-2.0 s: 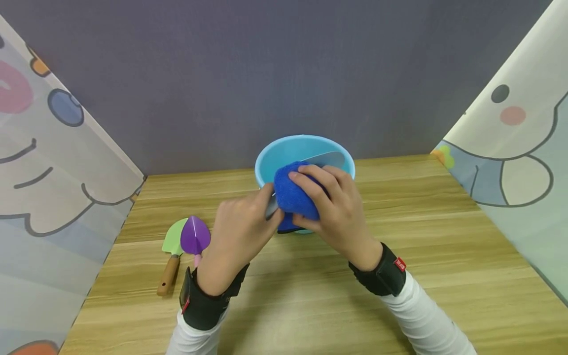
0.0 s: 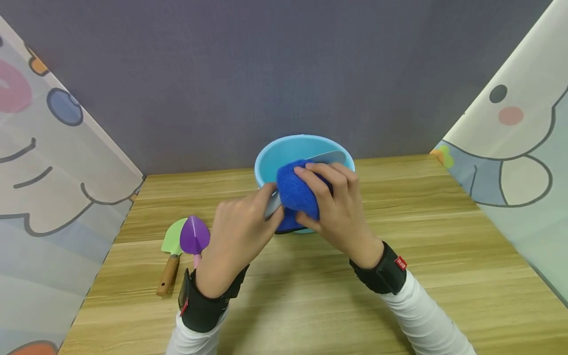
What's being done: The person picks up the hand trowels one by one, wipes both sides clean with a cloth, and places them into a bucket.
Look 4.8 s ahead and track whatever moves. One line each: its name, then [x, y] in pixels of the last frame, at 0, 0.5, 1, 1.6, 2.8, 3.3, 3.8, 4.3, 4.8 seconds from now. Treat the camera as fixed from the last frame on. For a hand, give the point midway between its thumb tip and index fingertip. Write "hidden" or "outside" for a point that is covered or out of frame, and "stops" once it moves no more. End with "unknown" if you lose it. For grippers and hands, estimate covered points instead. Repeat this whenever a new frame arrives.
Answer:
blue cloth with black edge: [297, 191] [297, 192] [297, 192] [297, 192] [301, 189] [308, 184] [313, 182] [318, 178] [324, 174]
right hand: [296, 191] [297, 190] [297, 189] [297, 190] [301, 185] [309, 178] [313, 175] [317, 172] [325, 166]

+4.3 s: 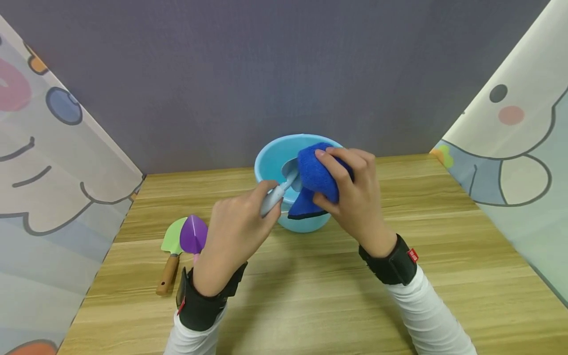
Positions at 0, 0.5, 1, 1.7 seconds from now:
blue cloth with black edge: [318, 177] [324, 172] [331, 169] [341, 165]
right hand: [317, 171] [325, 165] [333, 160] [344, 154]

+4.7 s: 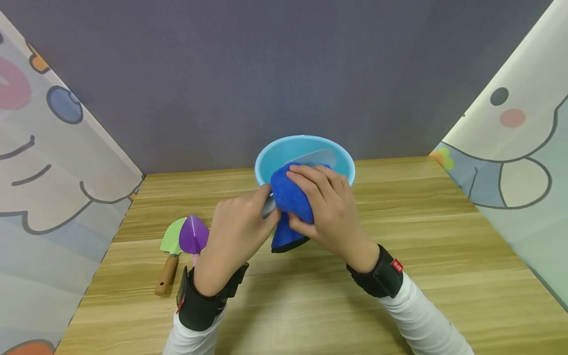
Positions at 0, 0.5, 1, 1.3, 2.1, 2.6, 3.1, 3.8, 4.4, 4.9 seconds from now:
blue cloth with black edge: [292, 200] [293, 199] [294, 198] [295, 197] [297, 195] [300, 190] [304, 187] [311, 183] [315, 180] [318, 178]
left hand: [268, 209] [270, 207] [273, 201] [275, 199] stops
right hand: [289, 195] [290, 193] [292, 191] [294, 190] [296, 187] [301, 182] [305, 178] [314, 172] [318, 169] [322, 167]

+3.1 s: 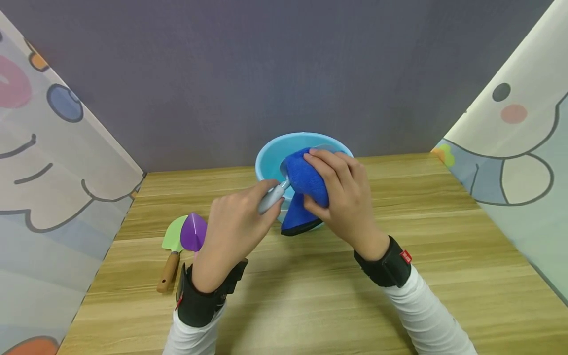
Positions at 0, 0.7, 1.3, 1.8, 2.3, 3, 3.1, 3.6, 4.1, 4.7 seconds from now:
blue cloth with black edge: [305, 184] [312, 181] [317, 178] [319, 176] [323, 174] [329, 170] [330, 169] [335, 168] [359, 161] [362, 161]
light blue trowel: [288, 182] [290, 180] [291, 179] [292, 179] [293, 179] [294, 178] [294, 178] [295, 178] [295, 178] [294, 170]
right hand: [306, 176] [315, 169] [319, 166] [323, 164] [327, 161] [335, 156] [336, 155] [342, 152] [367, 141] [372, 140]

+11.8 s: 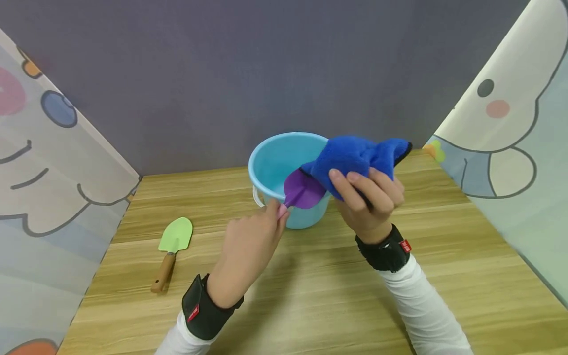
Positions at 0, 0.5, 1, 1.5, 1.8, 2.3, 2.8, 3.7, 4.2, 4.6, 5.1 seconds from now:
blue cloth with black edge: [354, 162] [297, 183] [294, 175] [302, 161] [293, 165] [293, 169] [291, 173] [295, 171] [300, 166] stops
purple trowel with pink handle: [295, 197] [288, 175] [286, 163] [292, 159] [292, 160] [290, 162] [295, 166] [300, 168] [300, 163] hidden hidden
left hand: [278, 219] [266, 208] [265, 190] [271, 193] [267, 197] [267, 200] [265, 206] [272, 203] [277, 200] stops
right hand: [340, 170] [290, 192] [284, 199] [294, 173] [277, 183] [277, 183] [276, 194] [281, 192] [286, 183] stops

